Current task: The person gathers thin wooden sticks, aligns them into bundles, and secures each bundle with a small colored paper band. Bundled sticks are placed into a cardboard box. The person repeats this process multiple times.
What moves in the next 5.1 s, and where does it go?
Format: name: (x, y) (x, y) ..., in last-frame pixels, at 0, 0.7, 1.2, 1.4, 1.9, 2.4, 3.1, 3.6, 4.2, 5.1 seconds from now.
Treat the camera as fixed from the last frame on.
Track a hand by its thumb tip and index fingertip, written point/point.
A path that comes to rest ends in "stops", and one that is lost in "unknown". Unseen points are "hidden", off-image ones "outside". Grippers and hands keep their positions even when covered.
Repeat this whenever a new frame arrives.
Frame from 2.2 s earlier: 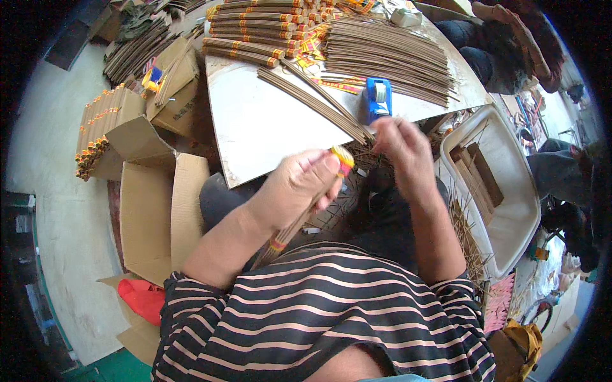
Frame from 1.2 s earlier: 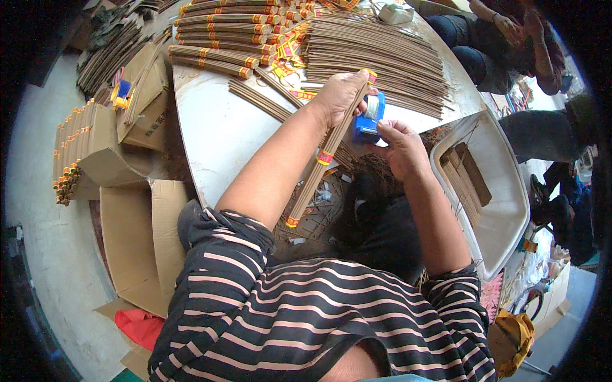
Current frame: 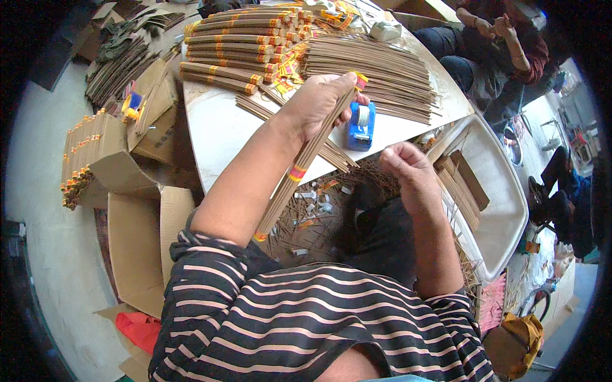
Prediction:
stick bundle with red and yellow bands: (304, 162) (269, 282) (267, 286) (268, 290) (272, 301) (277, 308) (284, 303) (283, 304) (286, 303) (204, 288)
left hand: (353, 74)/(360, 89) (330, 200)/(339, 214) (324, 206)/(338, 219) (322, 209)/(337, 219) (309, 223)/(336, 221) (311, 236)/(346, 199) (317, 249)/(346, 202) (323, 237)/(318, 186) (321, 233)/(329, 192) (111, 215)/(175, 118)
right hand: (386, 151)/(383, 155) (348, 217)/(350, 217) (338, 224)/(350, 220) (335, 224)/(350, 222) (327, 239)/(340, 232) (332, 256)/(332, 233) (337, 244)/(324, 229) (339, 237)/(329, 210) (330, 213)/(331, 210) (362, 195)/(348, 180)

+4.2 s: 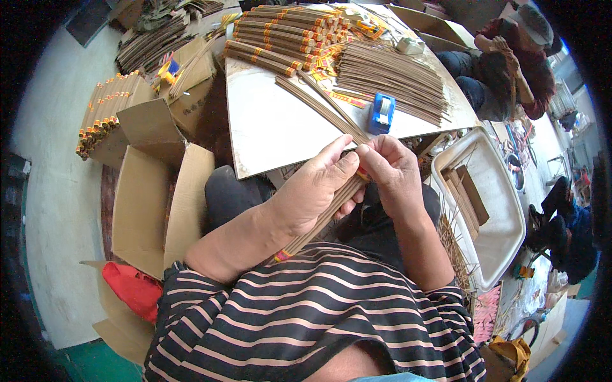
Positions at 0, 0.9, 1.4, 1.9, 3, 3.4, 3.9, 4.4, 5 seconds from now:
stick bundle with red and yellow bands: (306, 237) (264, 151) (239, 99) (252, 129) (235, 157) (226, 155) (137, 182) (166, 212) (180, 218)
left hand: (355, 155)/(357, 143) (248, 43)/(294, 29) (232, 41)/(226, 54) (223, 72)/(223, 85) (237, 127)/(238, 134) (216, 127)/(231, 127) (127, 157)/(136, 157) (171, 207)/(169, 203) (179, 223)/(180, 214)
right hand: (360, 151)/(358, 154) (385, 143)/(375, 132) (343, 162)/(341, 149) (290, 193)/(301, 188) (248, 201)/(258, 202) (236, 199)/(247, 203) (278, 183)/(280, 186) (278, 189)/(281, 193) (274, 185)/(279, 191)

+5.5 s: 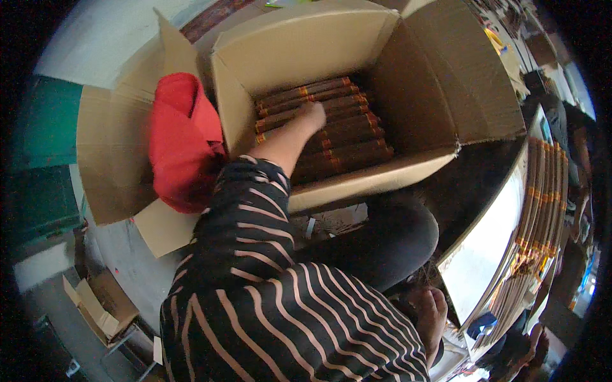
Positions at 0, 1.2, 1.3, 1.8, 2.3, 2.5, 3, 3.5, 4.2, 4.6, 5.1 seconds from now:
bunch of unbanded thin wooden sticks: (493, 282) (493, 282) (493, 282) (493, 282) (493, 282) (493, 282) (488, 284) (489, 267) (484, 267) (492, 276) (531, 294)
left hand: (319, 114)/(316, 110) (319, 114)/(317, 116) (314, 109)/(313, 112) (308, 110)/(309, 105) (401, 62)/(394, 75) (511, 190)/(505, 189) (490, 278)/(490, 277) (484, 278)/(482, 278) (477, 288)/(474, 288) (483, 301)/(478, 291) (528, 338)/(523, 330)
right hand: (428, 293)/(422, 291) (433, 296)/(428, 293) (433, 297)/(428, 295) (434, 303)/(429, 300) (426, 312)/(420, 311) (427, 324)/(424, 321) (461, 327)/(466, 325) (465, 307)/(470, 306) (467, 303)/(471, 303) (467, 313)/(468, 315) (484, 309)/(501, 307)

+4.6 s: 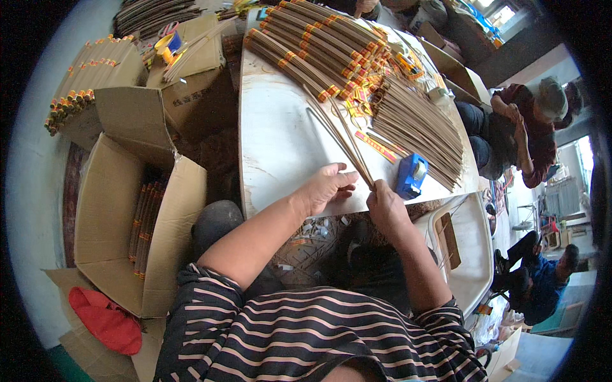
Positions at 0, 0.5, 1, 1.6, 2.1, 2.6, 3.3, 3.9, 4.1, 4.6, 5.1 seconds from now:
bunch of unbanded thin wooden sticks: (346, 145) (362, 103) (274, 115) (292, 159) (298, 164) (301, 164) (303, 162) (322, 164) (323, 160) (289, 127) (331, 103)
left hand: (354, 173)/(351, 170) (407, 127)/(393, 134) (307, 94)/(319, 109) (299, 127)/(308, 135) (304, 134)/(311, 141) (307, 136)/(312, 143) (306, 137)/(310, 142) (321, 131)/(332, 140) (320, 132)/(328, 137) (309, 117)/(307, 112) (367, 119)/(364, 99)
right hand: (369, 194)/(376, 193) (339, 186)/(354, 157) (438, 160)/(439, 157) (431, 141)/(435, 130) (430, 140)/(432, 129) (432, 139)/(433, 132) (454, 137)/(458, 140) (359, 162)/(359, 168) (327, 176)/(335, 176) (308, 186)/(320, 156) (302, 146)/(305, 122)

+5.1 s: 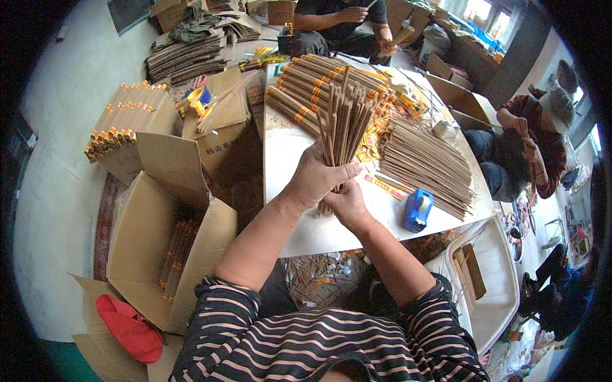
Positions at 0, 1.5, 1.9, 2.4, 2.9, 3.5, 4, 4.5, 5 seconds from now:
bunch of unbanded thin wooden sticks: (338, 153) (312, 212) (318, 210) (319, 210) (323, 214) (322, 212) stops
left hand: (359, 165)/(357, 148) (308, 169)/(307, 163) (316, 182)/(323, 173) (310, 186)/(327, 170) (306, 188)/(328, 169) (310, 186)/(326, 167) (305, 186)/(328, 169) (310, 177)/(323, 164) (308, 173)/(320, 166)
right hand: (315, 191)/(317, 171) (317, 251)/(315, 242) (326, 243)/(319, 239) (337, 231)/(324, 234) (346, 225)/(326, 229) (341, 230)/(325, 233) (345, 229)/(326, 233) (341, 235)/(325, 234) (335, 235)/(319, 234)

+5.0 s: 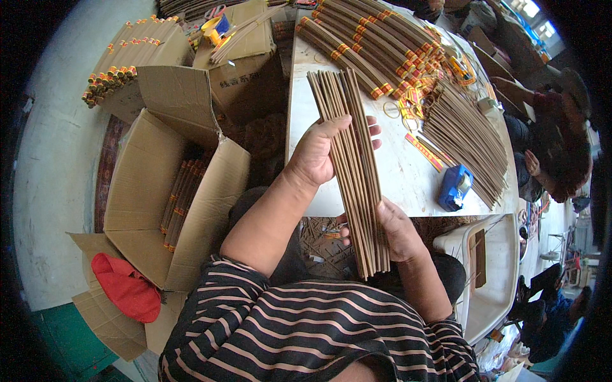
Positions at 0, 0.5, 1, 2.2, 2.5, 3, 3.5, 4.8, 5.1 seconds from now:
bunch of unbanded thin wooden sticks: (355, 174) (405, 111) (375, 104) (342, 181) (344, 180) (342, 182) stops
left hand: (350, 119)/(364, 113) (443, 132)/(433, 77) (420, 110)/(404, 84) (345, 119)/(338, 133) (351, 122)/(344, 132) (347, 123)/(340, 132) (343, 118)/(332, 135) (344, 122)/(335, 131) (341, 122)/(332, 128)
right hand: (375, 205)/(352, 197) (355, 159)/(361, 150) (356, 159)/(367, 150) (338, 218)/(348, 215) (334, 221)/(347, 218) (334, 221)/(347, 217) (334, 225)/(343, 220) (334, 216)/(344, 216) (333, 224)/(342, 221)

